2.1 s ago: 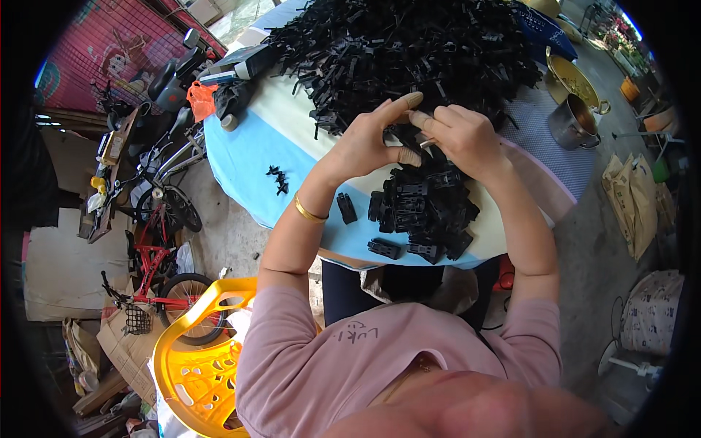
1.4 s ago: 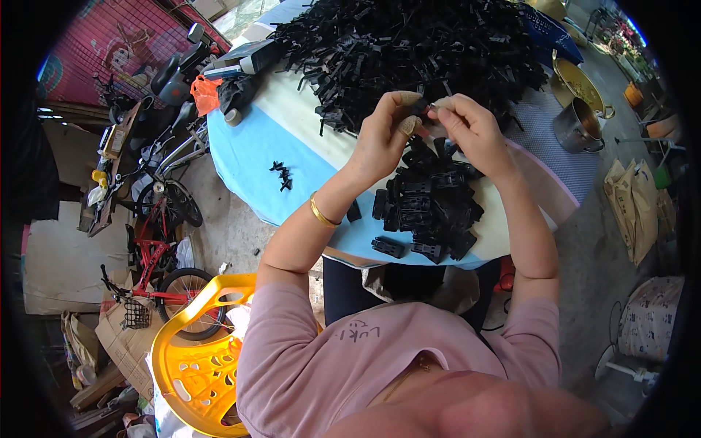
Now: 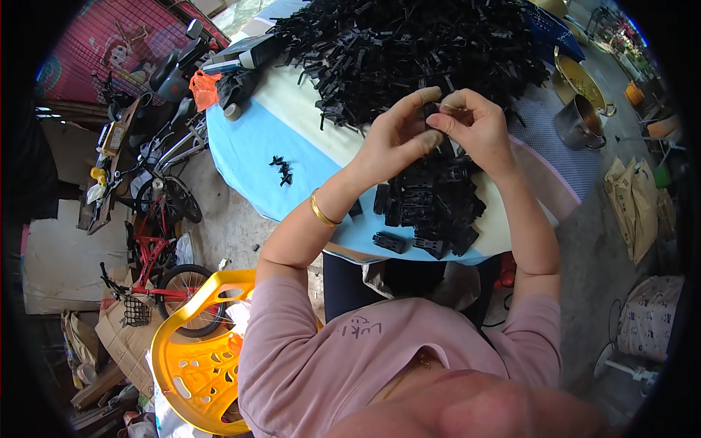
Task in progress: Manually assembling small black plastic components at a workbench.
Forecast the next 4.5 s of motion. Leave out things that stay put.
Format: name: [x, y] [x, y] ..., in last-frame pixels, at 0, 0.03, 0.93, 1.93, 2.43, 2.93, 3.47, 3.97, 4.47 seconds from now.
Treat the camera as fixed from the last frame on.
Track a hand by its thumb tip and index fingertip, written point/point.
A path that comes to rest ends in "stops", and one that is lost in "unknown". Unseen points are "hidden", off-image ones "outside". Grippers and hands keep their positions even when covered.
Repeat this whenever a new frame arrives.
small thin metal hand tool: [450, 110] [451, 110] [434, 112] [450, 101] hidden hidden hidden hidden [451, 112]
small black plastic component: [430, 113] [429, 114] [415, 112] hidden hidden hidden hidden hidden hidden
small black plastic component: hidden hidden hidden [397, 78] [424, 106] [421, 107] [421, 114] [414, 110] [427, 118]
left hand: [430, 125]/[434, 93] [434, 130]/[438, 95] [425, 128]/[420, 99] [399, 92]/[397, 63] [421, 111]/[421, 77] [421, 118]/[412, 87] [417, 119]/[417, 100] [400, 99]/[417, 88] [433, 134]/[435, 99]
right hand: [434, 118]/[440, 114] [433, 118]/[439, 116] [441, 113]/[434, 116] [439, 110]/[441, 95] [432, 124]/[441, 109] [439, 111]/[429, 113] [431, 117]/[424, 120] [436, 131]/[439, 121] [432, 119]/[442, 108]

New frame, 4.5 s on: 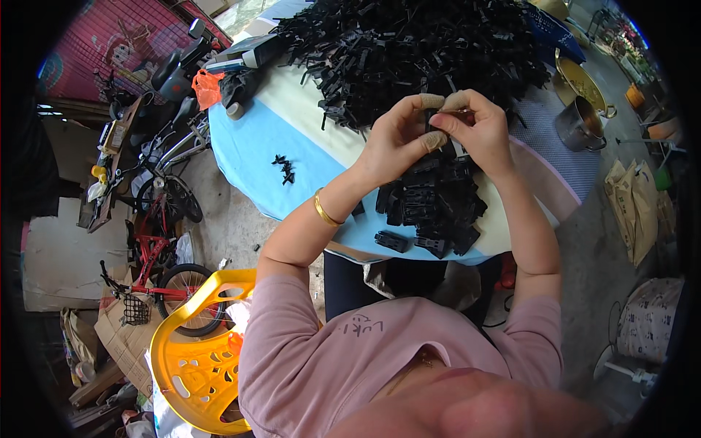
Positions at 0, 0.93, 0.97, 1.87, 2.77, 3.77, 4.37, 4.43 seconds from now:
small black plastic component: hidden hidden hidden [436, 114] [424, 111] [427, 117] [420, 120] [420, 120]
left hand: [437, 133]/[439, 99] [431, 136]/[430, 107] [432, 140]/[433, 109] [416, 112]/[421, 112] [425, 123]/[419, 101] [436, 134]/[436, 100] [427, 128]/[421, 109] [426, 127]/[420, 105]
right hand: [436, 118]/[445, 108] [450, 113]/[439, 122] [455, 112]/[444, 121] [447, 104]/[436, 98] [437, 115]/[433, 118] [436, 122]/[439, 116] [435, 119]/[426, 124] [436, 118]/[427, 124]

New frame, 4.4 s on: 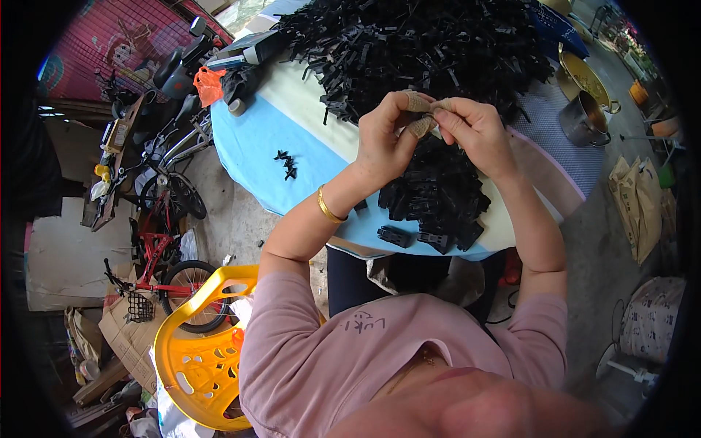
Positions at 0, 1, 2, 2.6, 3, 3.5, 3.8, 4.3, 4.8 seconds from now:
small black plastic component: hidden [433, 102] [420, 103] [428, 107] [442, 127] [429, 102] [426, 106] [433, 114] hidden
left hand: [429, 121]/[422, 99] [415, 109]/[417, 104] [426, 116]/[419, 92] [435, 122]/[419, 81] [424, 150]/[434, 94] [431, 120]/[421, 111] [429, 119]/[426, 93] [432, 126]/[421, 93] [406, 118]/[438, 112]
right hand: [439, 111]/[430, 118] [444, 103]/[437, 91] [438, 109]/[428, 112] [442, 107]/[441, 95] [454, 123]/[444, 108] [452, 107]/[445, 103] [439, 111]/[435, 115] [450, 114]/[448, 121] [445, 112]/[446, 109]

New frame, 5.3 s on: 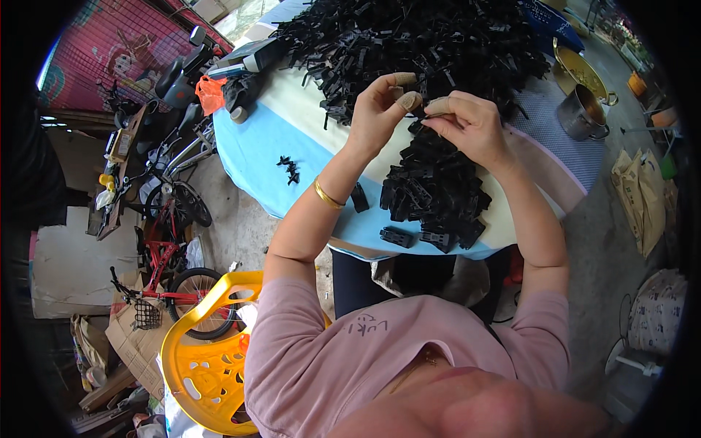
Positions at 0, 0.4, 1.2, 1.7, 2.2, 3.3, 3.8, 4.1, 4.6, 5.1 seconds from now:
small thin metal hand tool: [440, 115] [446, 103] [449, 103] [452, 104] hidden [445, 107] [448, 100] [446, 103] [443, 107] hidden
small black plastic component: [416, 95] [425, 102] [423, 99] [429, 113] [418, 104] hidden hidden hidden hidden hidden
left hand: [413, 98]/[411, 80] [431, 122]/[424, 78] [424, 110]/[420, 87] [420, 109]/[429, 86] [427, 116]/[421, 86] [402, 129]/[420, 104] [433, 129]/[420, 79] [425, 121]/[415, 76] [420, 114]/[423, 82] [424, 117]/[418, 88]
right hand: [431, 122]/[432, 108] [433, 108]/[433, 107] [434, 105]/[430, 107] [437, 110]/[442, 104] [435, 106]/[425, 110] [450, 115]/[447, 108] [436, 108]/[435, 100] [435, 106]/[430, 104] [429, 116]/[428, 105] [436, 105]/[428, 110]

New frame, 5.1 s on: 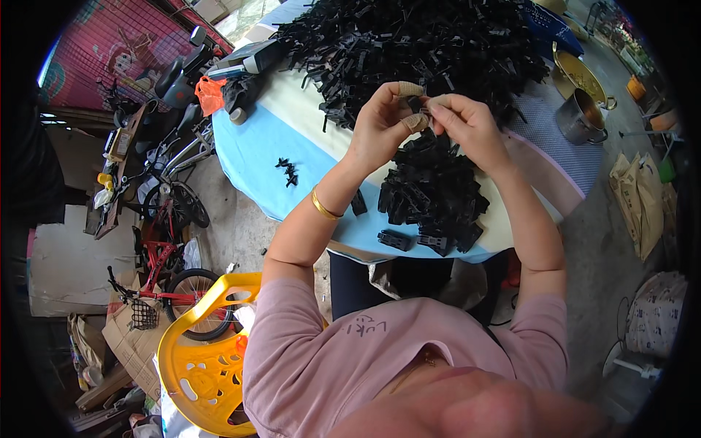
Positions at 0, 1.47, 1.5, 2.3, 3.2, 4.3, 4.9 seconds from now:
small thin metal hand tool: hidden hidden hidden [429, 114] [441, 102] [447, 116] [454, 113]
small black plastic component: [416, 105] [432, 140] [431, 141] [419, 111] [429, 157] hidden hidden
left hand: [423, 120]/[417, 92] [426, 147]/[431, 132] [429, 147]/[431, 136] [425, 123]/[418, 98] [442, 178]/[449, 158] [415, 126]/[416, 109] [423, 129]/[427, 120]
right hand: [435, 108]/[427, 114] [440, 130]/[430, 119] [437, 131]/[427, 120] [438, 117]/[432, 120] [442, 110]/[446, 102] [445, 127]/[458, 121] [434, 119]/[447, 117]

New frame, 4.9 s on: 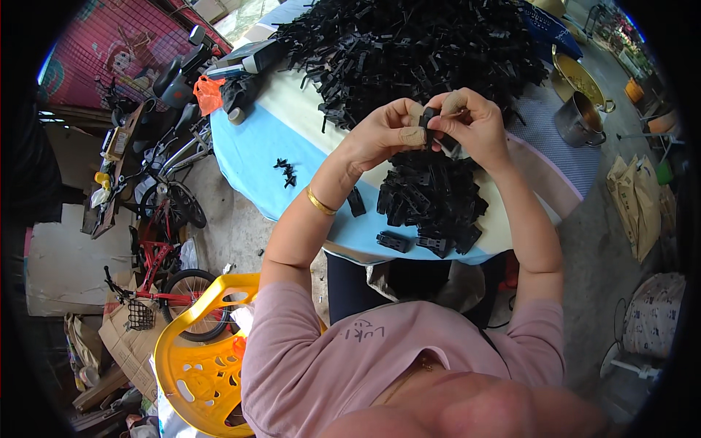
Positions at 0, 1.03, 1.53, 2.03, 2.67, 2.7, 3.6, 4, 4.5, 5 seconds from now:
small black plastic component: [428, 126] [418, 107] [422, 103] [427, 112] [417, 107] [417, 108] [447, 149] hidden hidden hidden
bunch of black plastic components: hidden hidden hidden hidden hidden hidden [493, 105] [472, 115] hidden hidden
left hand: [422, 131]/[427, 122] [414, 118]/[413, 99] [416, 111]/[413, 92] [425, 120]/[427, 94] [424, 122]/[419, 94] [423, 123]/[419, 94] [440, 163]/[448, 146] [430, 129]/[425, 83] [427, 120]/[407, 77] [425, 118]/[409, 90]
right hand: [434, 121]/[446, 119] [431, 115]/[426, 115] [432, 112]/[430, 116] [431, 119]/[438, 110] [433, 113]/[428, 120] [432, 113]/[427, 121] [494, 107]/[502, 101] [476, 95]/[473, 87] [436, 107]/[431, 109] [432, 110]/[427, 110]

